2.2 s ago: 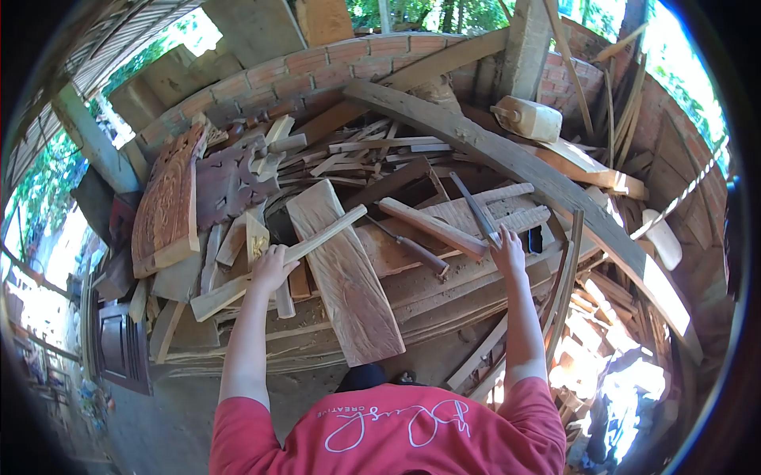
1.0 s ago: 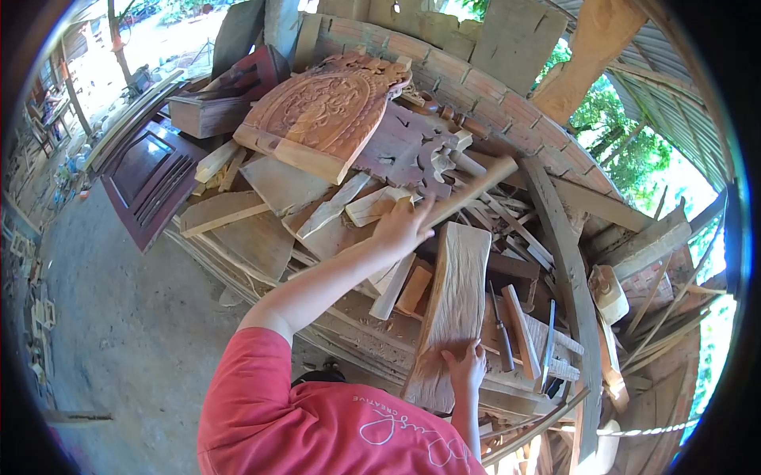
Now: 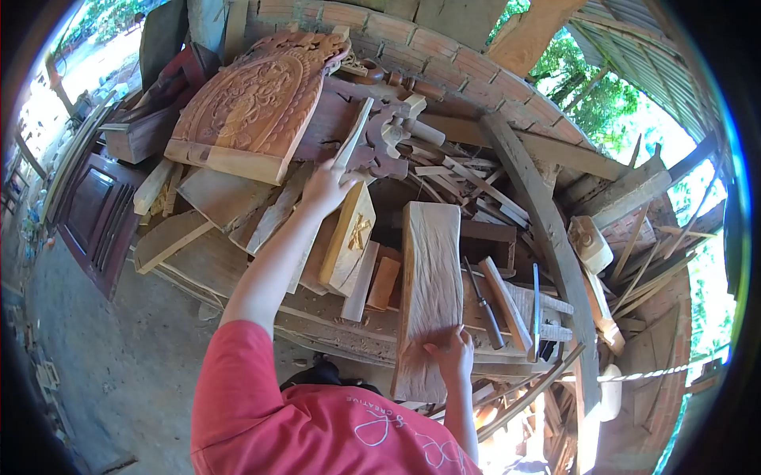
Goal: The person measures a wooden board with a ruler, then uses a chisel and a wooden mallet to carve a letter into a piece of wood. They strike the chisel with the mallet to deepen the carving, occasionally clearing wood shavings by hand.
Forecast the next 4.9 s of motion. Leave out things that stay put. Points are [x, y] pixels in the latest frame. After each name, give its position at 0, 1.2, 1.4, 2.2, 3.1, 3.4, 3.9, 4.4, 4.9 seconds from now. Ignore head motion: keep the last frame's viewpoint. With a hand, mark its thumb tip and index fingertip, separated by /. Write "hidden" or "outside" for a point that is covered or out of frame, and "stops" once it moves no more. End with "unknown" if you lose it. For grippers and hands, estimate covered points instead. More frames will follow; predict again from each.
long tapered pale wood strip: [333, 176] [324, 194] stops
wood block with carved letter: [351, 237] [382, 255] [426, 289] hidden [444, 304] stops
wooden-handled chisel: [487, 311] [487, 311] [487, 311] [496, 310] [478, 313] [477, 305] [482, 309] [540, 347] [529, 329]
left hand: [348, 182]/[335, 174] [394, 283]/[370, 229] [435, 316]/[422, 265] unknown
right hand: [428, 348]/[460, 326] [432, 348]/[465, 327] [435, 347]/[464, 327] [503, 338]/[517, 333] [481, 330]/[472, 342] [480, 327]/[472, 339] [483, 332]/[486, 342] [569, 335]/[578, 336] [570, 338]/[569, 331]

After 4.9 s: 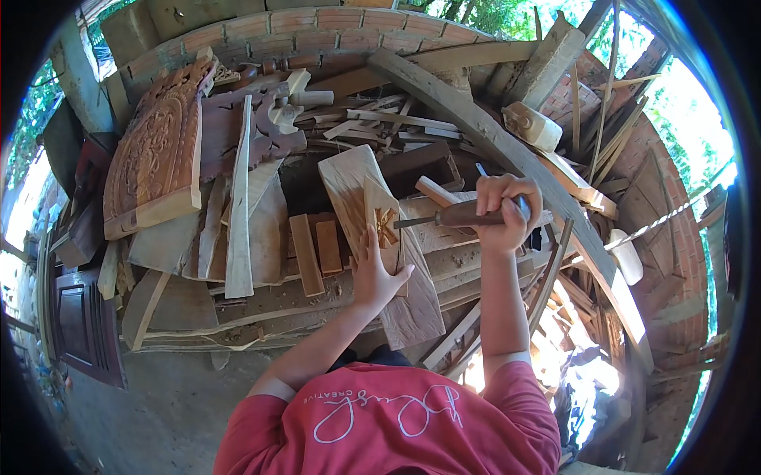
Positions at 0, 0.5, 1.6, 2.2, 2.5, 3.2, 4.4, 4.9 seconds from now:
wood block with carved letter: [384, 235] [385, 233] [384, 231] [393, 242] [395, 260] stops
wooden-handled chisel: [458, 215] [432, 214] [421, 207] [432, 184] [425, 170] [436, 179] [429, 166] [434, 165]
reddish wooden mallet stick: [442, 197] [442, 197] [442, 197] [442, 197] [442, 197] [457, 208] [479, 251] [537, 185]
left hand: [410, 268]/[368, 226] [408, 267]/[367, 227] [409, 267]/[367, 227] [403, 243]/[366, 201] [436, 197]/[429, 173] [452, 182]/[438, 173] [446, 170]/[425, 162] [449, 173]/[427, 161]
right hand: [507, 202]/[506, 197] [473, 205]/[471, 195] [449, 205]/[444, 194] [421, 173]/[417, 167] [421, 178]/[411, 160] [482, 214]/[498, 208] [454, 281]/[467, 281] [530, 222]/[524, 220]

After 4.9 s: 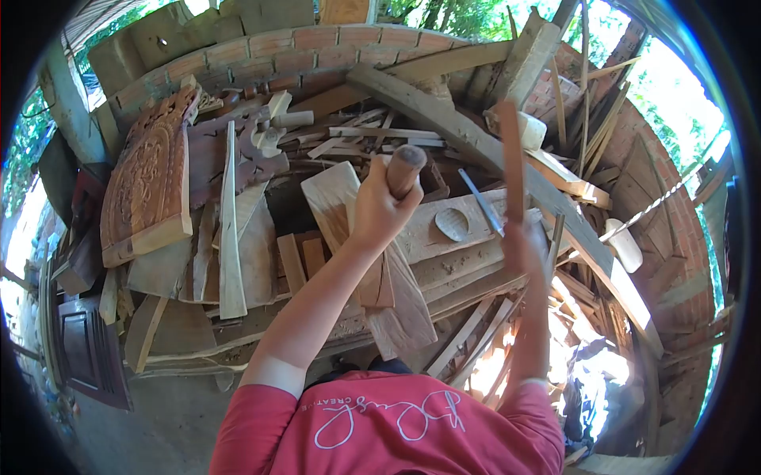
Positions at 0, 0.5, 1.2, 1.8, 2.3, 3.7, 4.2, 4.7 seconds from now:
wood block with carved letter: [377, 273] [377, 273] [377, 273] [377, 273] [377, 273] [377, 273] [377, 273] [365, 257]
wooden-handled chisel: [400, 177] [402, 172] [395, 173] [391, 173] [380, 173] [373, 175] [363, 187] [374, 203]
reddish wooden mallet stick: [514, 184] [431, 116] [422, 131] [509, 126] [427, 99] [413, 226] stops
left hand: [417, 182]/[395, 173] [416, 180]/[393, 172] [414, 180]/[393, 174] [413, 179]/[391, 175] [403, 176]/[382, 171] [396, 178]/[377, 171] [382, 208]/[365, 184] [386, 270]/[336, 239]
right hand: [510, 222]/[505, 221] [502, 183]/[513, 166] [495, 184]/[501, 148] [502, 177]/[491, 156] [500, 171]/[497, 142] [429, 173]/[428, 162] [340, 180]/[351, 157] [357, 164]/[371, 141]

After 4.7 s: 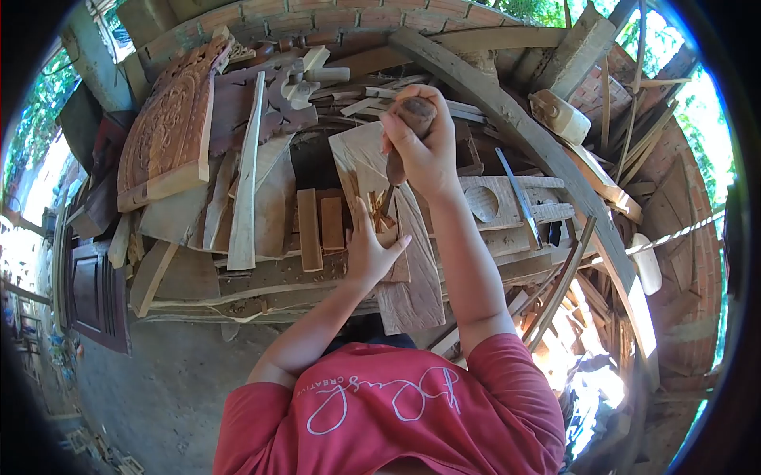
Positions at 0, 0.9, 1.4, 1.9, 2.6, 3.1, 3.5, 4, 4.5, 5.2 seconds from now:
wooden-handled chisel: [397, 164] [430, 169] [415, 167] [457, 167] [457, 172] [462, 188] [444, 180] [436, 179] [419, 159] [448, 153]
right hand: [383, 118]/[402, 95] [439, 123]/[448, 122] [407, 127]/[417, 119] [494, 122]/[497, 120] [504, 127]/[504, 134] [521, 155]/[518, 163] [486, 146]/[493, 147] [458, 146]/[467, 143] [391, 156]/[404, 143] [478, 103]/[479, 109]

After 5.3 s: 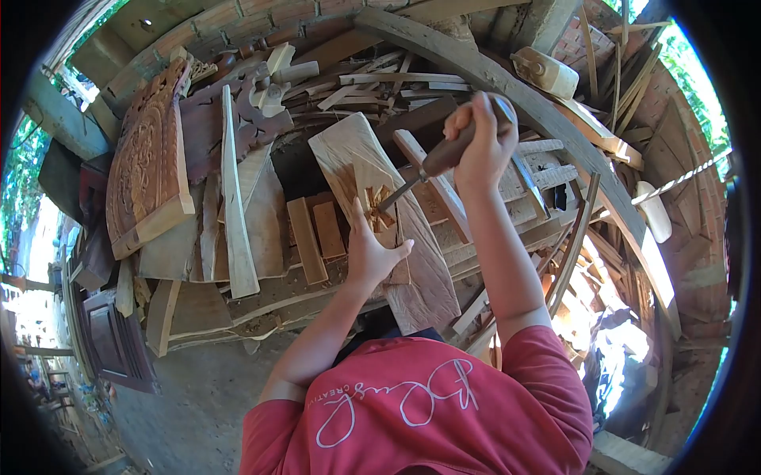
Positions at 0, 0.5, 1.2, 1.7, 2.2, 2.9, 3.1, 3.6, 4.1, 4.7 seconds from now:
wooden-handled chisel: [440, 158] [451, 208] [418, 225] [423, 236] [454, 238] [451, 240] [449, 244] [451, 221] [444, 224] [437, 224]
reddish wooden mallet stick: [438, 184] [438, 184] [438, 184] [438, 184] [438, 184] [432, 175] [475, 162] [621, 237] [680, 360] [596, 228]
left hand: [408, 242]/[352, 200] [409, 243]/[352, 200] [411, 244]/[352, 202] [409, 243]/[353, 195] [479, 256]/[472, 233] [483, 258]/[475, 236] [485, 261]/[477, 237] [485, 238]/[477, 215] [485, 244]/[474, 219] [475, 237]/[466, 213]
right hand: [474, 98]/[472, 100] [516, 192]/[518, 163] [462, 239]/[480, 185] [452, 261]/[475, 215] [486, 272]/[512, 193] [464, 224]/[473, 216] [485, 218]/[488, 202] [567, 328]/[574, 292] [611, 363]/[642, 310] [553, 318]/[548, 300]

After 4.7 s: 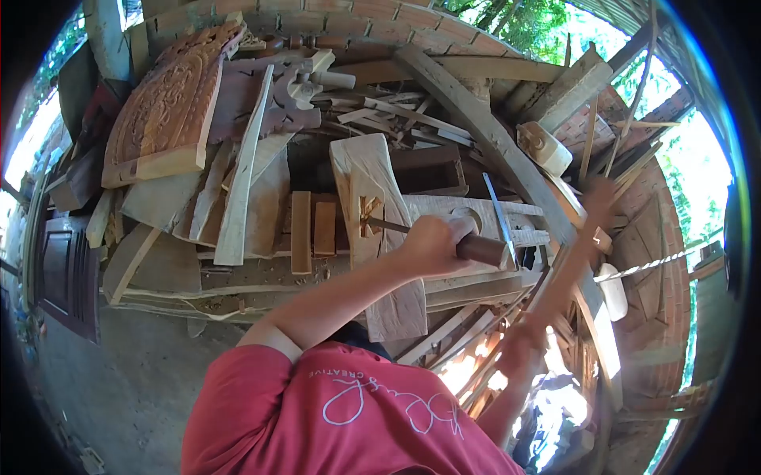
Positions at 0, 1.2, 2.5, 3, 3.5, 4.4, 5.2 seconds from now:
wood block with carved letter: [367, 220] [367, 220] [365, 219] [360, 217] [380, 222] [393, 219] [393, 221]
wooden-handled chisel: [439, 240] [437, 238] [434, 246] [424, 267] [450, 254] [443, 216] [452, 208]
reddish wooden mallet stick: [566, 267] [448, 227] [422, 219] stops
left hand: [468, 257]/[466, 236] [465, 254]/[465, 235] [389, 247]/[339, 206] [382, 247]/[339, 209] [398, 253]/[358, 210] [413, 251]/[374, 207] [414, 250]/[372, 205]
right hand: [519, 339]/[514, 328] [446, 270]/[451, 264] [494, 263]/[494, 255] [474, 290]/[472, 285] [514, 279]/[511, 260] [487, 215]/[492, 210] [487, 216]/[496, 215]

